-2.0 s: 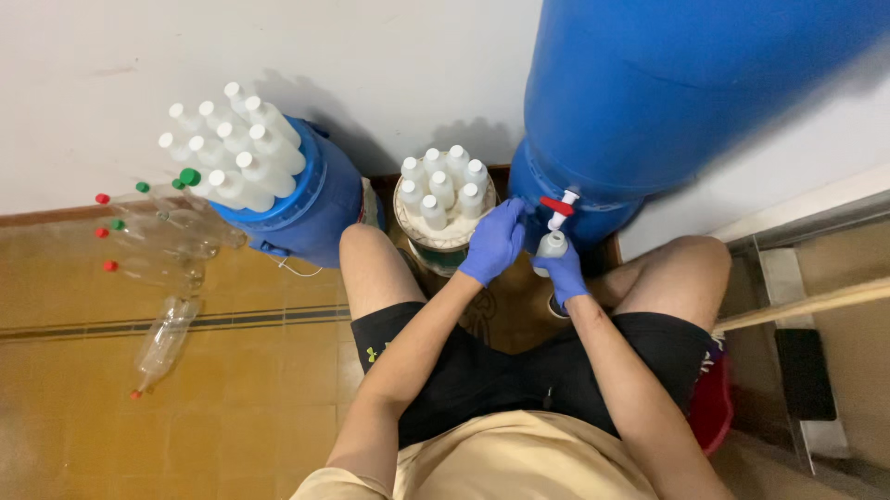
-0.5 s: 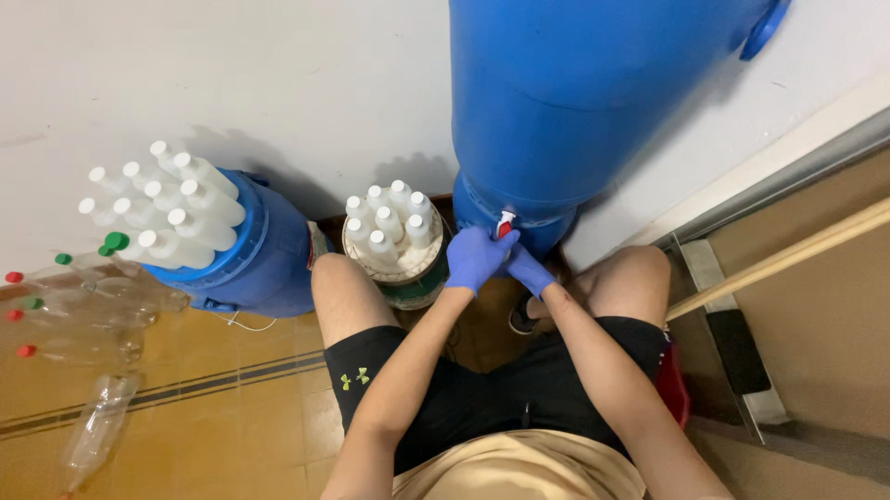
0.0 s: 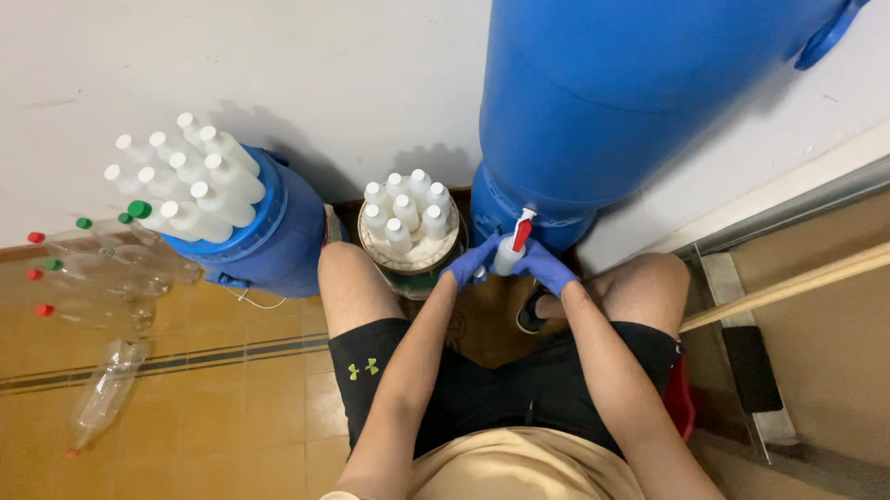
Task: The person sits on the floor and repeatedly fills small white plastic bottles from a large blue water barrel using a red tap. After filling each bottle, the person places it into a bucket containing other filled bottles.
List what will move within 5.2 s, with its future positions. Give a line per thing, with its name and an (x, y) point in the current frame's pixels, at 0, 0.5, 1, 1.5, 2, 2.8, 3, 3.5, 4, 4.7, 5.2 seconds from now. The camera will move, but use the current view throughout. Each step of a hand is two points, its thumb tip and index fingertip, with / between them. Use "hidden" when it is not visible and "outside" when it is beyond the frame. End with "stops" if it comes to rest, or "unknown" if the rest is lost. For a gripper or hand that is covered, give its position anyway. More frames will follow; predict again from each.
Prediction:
left hand: (499, 232)/(493, 261) (501, 249)/(495, 265) (500, 250)/(494, 266) (500, 246)/(491, 262) (504, 244)/(495, 261) (502, 241)/(494, 261) (504, 241)/(498, 260) (504, 229)/(509, 246) (504, 227)/(507, 248) (502, 229)/(507, 239) (504, 228)/(507, 239)

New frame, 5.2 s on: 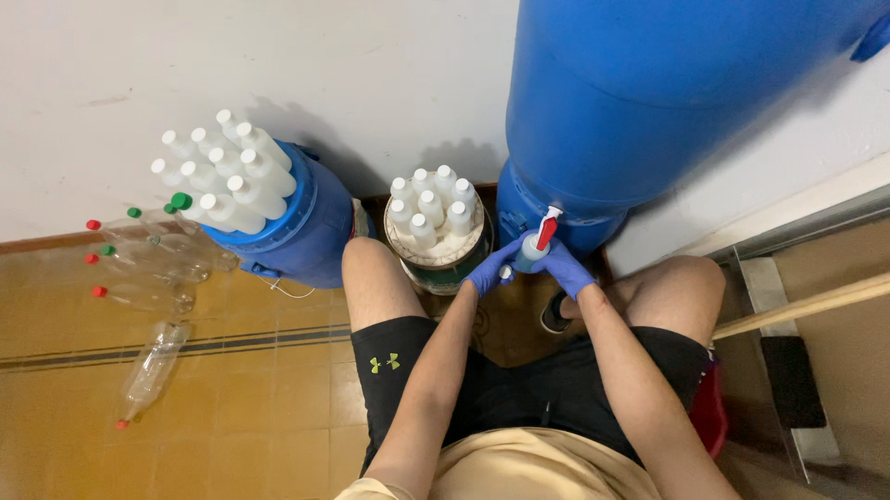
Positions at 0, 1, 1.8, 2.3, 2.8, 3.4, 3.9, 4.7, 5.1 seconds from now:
small white plastic bottle: (530, 253) (533, 247) (534, 249) (501, 262) (480, 260) stops
white bottle cap: (506, 272) hidden hidden (476, 238) (474, 244) stops
left hand: (531, 229)/(534, 239) (554, 244)/(549, 216) (549, 226)/(555, 213) (491, 246)/(486, 224) (487, 251)/(476, 230) (486, 250)/(478, 245) (474, 246)/(478, 235) (484, 252)/(492, 222) (497, 260)/(488, 218)
right hand: (526, 267)/(522, 233) (524, 255)/(523, 227) (533, 263)/(529, 231) (495, 284)/(484, 244) (475, 285)/(466, 245) (471, 272)/(462, 237) (475, 271)/(464, 237) (465, 280)/(461, 240) (469, 282)/(463, 240)

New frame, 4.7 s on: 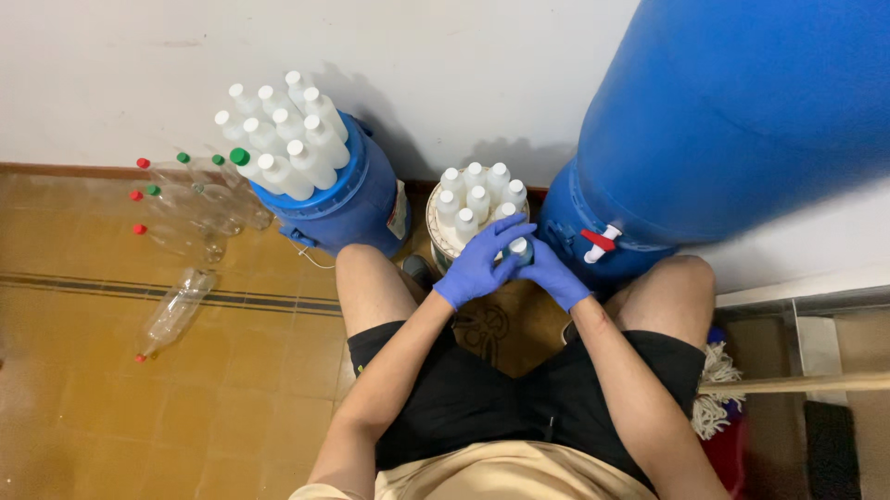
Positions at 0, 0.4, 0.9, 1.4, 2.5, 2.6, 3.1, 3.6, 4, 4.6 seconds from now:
small white plastic bottle: (519, 256) (516, 256) (518, 267) (551, 158) (500, 175) (498, 175) (508, 179) stops
small white plastic bottle: (496, 182) (496, 182) (500, 188) (502, 193) (486, 218) (488, 221) (557, 270) (579, 274) stops
white bottle cap: (519, 246) (518, 247) (519, 254) (568, 149) (505, 162) stops
white bottle cap: (499, 168) (499, 168) hidden hidden (474, 197) (475, 199) (564, 254) (579, 266) (580, 267) (579, 259)
left hand: (523, 252)/(537, 224) (534, 262)/(533, 219) (504, 172)/(515, 157) (512, 174)/(515, 162) (487, 208)/(484, 193) (490, 210)/(487, 194) (570, 267)/(576, 249) (582, 277)/(590, 259) (588, 280)/(584, 262) (583, 278)/(581, 269)
right hand: (496, 277)/(498, 236) (501, 280)/(501, 237) (498, 290)/(503, 249) (524, 168)/(548, 139) (491, 178)/(495, 150) (497, 169)/(499, 142) (550, 293)/(557, 241) (551, 288)/(563, 257) (550, 287)/(563, 253) (541, 284)/(553, 269)

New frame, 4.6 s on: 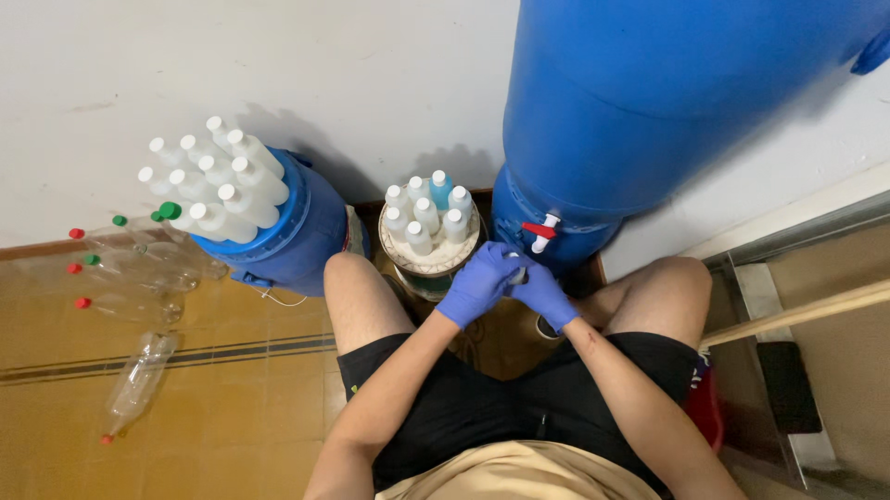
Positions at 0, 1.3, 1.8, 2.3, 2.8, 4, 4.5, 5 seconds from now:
white bottle cap: (513, 258) hidden (497, 285) (500, 280) stops
left hand: (523, 274)/(520, 267) (543, 230)/(523, 253) (514, 252)/(509, 272) stops
right hand: (489, 287)/(499, 270) (506, 264)/(517, 239) (509, 268)/(512, 244) (511, 258)/(516, 243) stops

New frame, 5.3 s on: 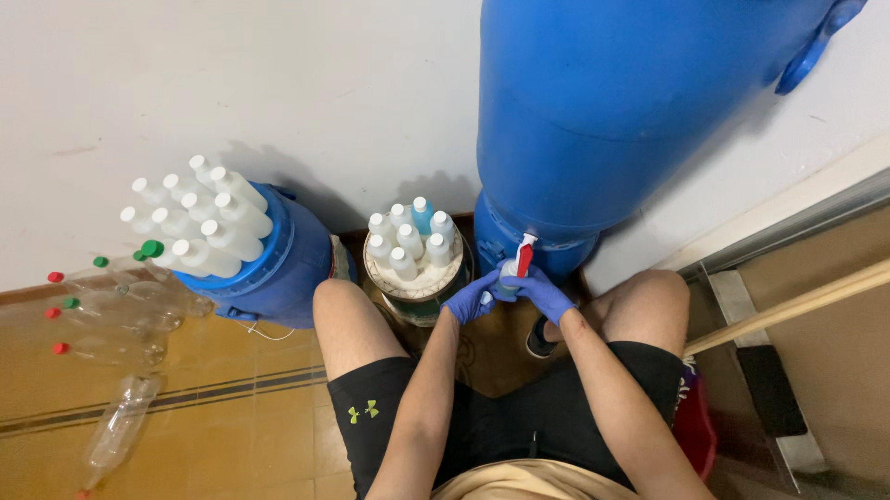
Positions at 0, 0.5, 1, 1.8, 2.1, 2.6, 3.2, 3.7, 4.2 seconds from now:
small white plastic bottle: (509, 279) (511, 279) (511, 278) (509, 278) (508, 276) (507, 268) (506, 272) (506, 275) (458, 282)
red tap handle: (524, 258) (524, 258) (524, 258) (524, 258) (524, 258) (517, 254) (518, 250) (515, 250) (510, 239)
white bottle cap: (487, 297) (487, 297) (486, 298) (483, 298) hidden hidden hidden hidden (451, 268)
left hand: (505, 267)/(506, 278) (503, 269)/(507, 276) (503, 269)/(507, 274) (501, 270)/(503, 278) (492, 271)/(490, 284) (522, 273)/(512, 252) (512, 249)/(507, 249) (510, 249)/(508, 238) (458, 277)/(452, 255)
right hand: (495, 277)/(498, 262) (498, 276)/(500, 262) (494, 294)/(494, 267) (493, 298)/(493, 266) (491, 294)/(494, 261) (489, 290)/(493, 260) (488, 289)/(493, 258) (490, 294)/(494, 263) (441, 304)/(445, 271)

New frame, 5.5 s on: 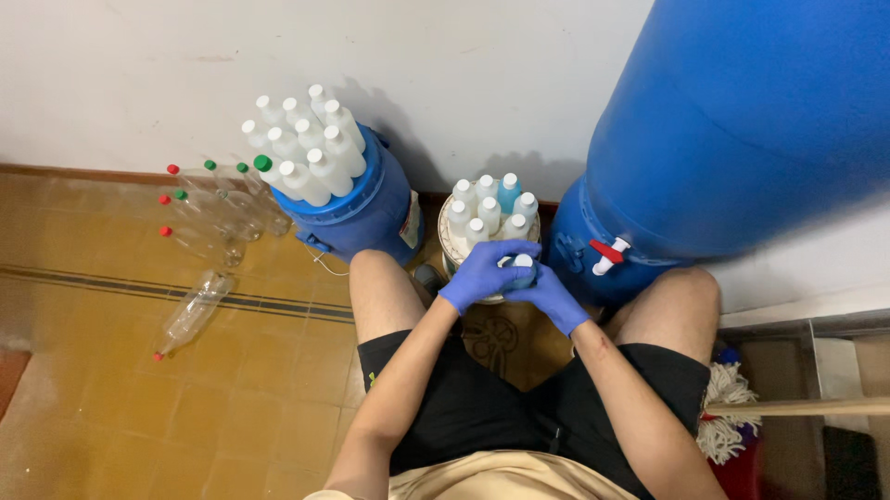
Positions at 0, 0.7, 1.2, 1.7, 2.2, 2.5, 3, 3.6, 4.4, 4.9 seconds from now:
small white plastic bottle: (520, 274) (536, 253) (505, 143) (488, 182) stops
small white plastic bottle: (485, 192) (469, 210) (455, 226) (493, 264) (496, 266) (544, 282) (575, 291) (575, 294) (585, 280) (588, 279)
white bottle cap: (523, 261) (547, 238) (514, 128) (490, 170) stops
white bottle cap: (487, 181) hidden hidden (482, 252) (490, 250) (548, 257) (573, 274) (580, 284) hidden hidden
left hand: (534, 270)/(538, 249) (494, 181)/(500, 172) (460, 214)/(465, 195) (486, 258)/(489, 247) (493, 256)/(495, 246) (553, 257)/(557, 248) (583, 287)/(573, 269) (580, 290)/(587, 279) (610, 261)/(610, 247) (616, 251)/(607, 253)
right hand: (496, 300)/(504, 268) (513, 265)/(537, 232) (492, 155)/(507, 125) (487, 190)/(483, 168) (509, 148)/(499, 154) (558, 282)/(558, 255) (549, 309)/(564, 282) (546, 300)/(558, 284) (561, 280)/(579, 256) (559, 278)/(575, 255)

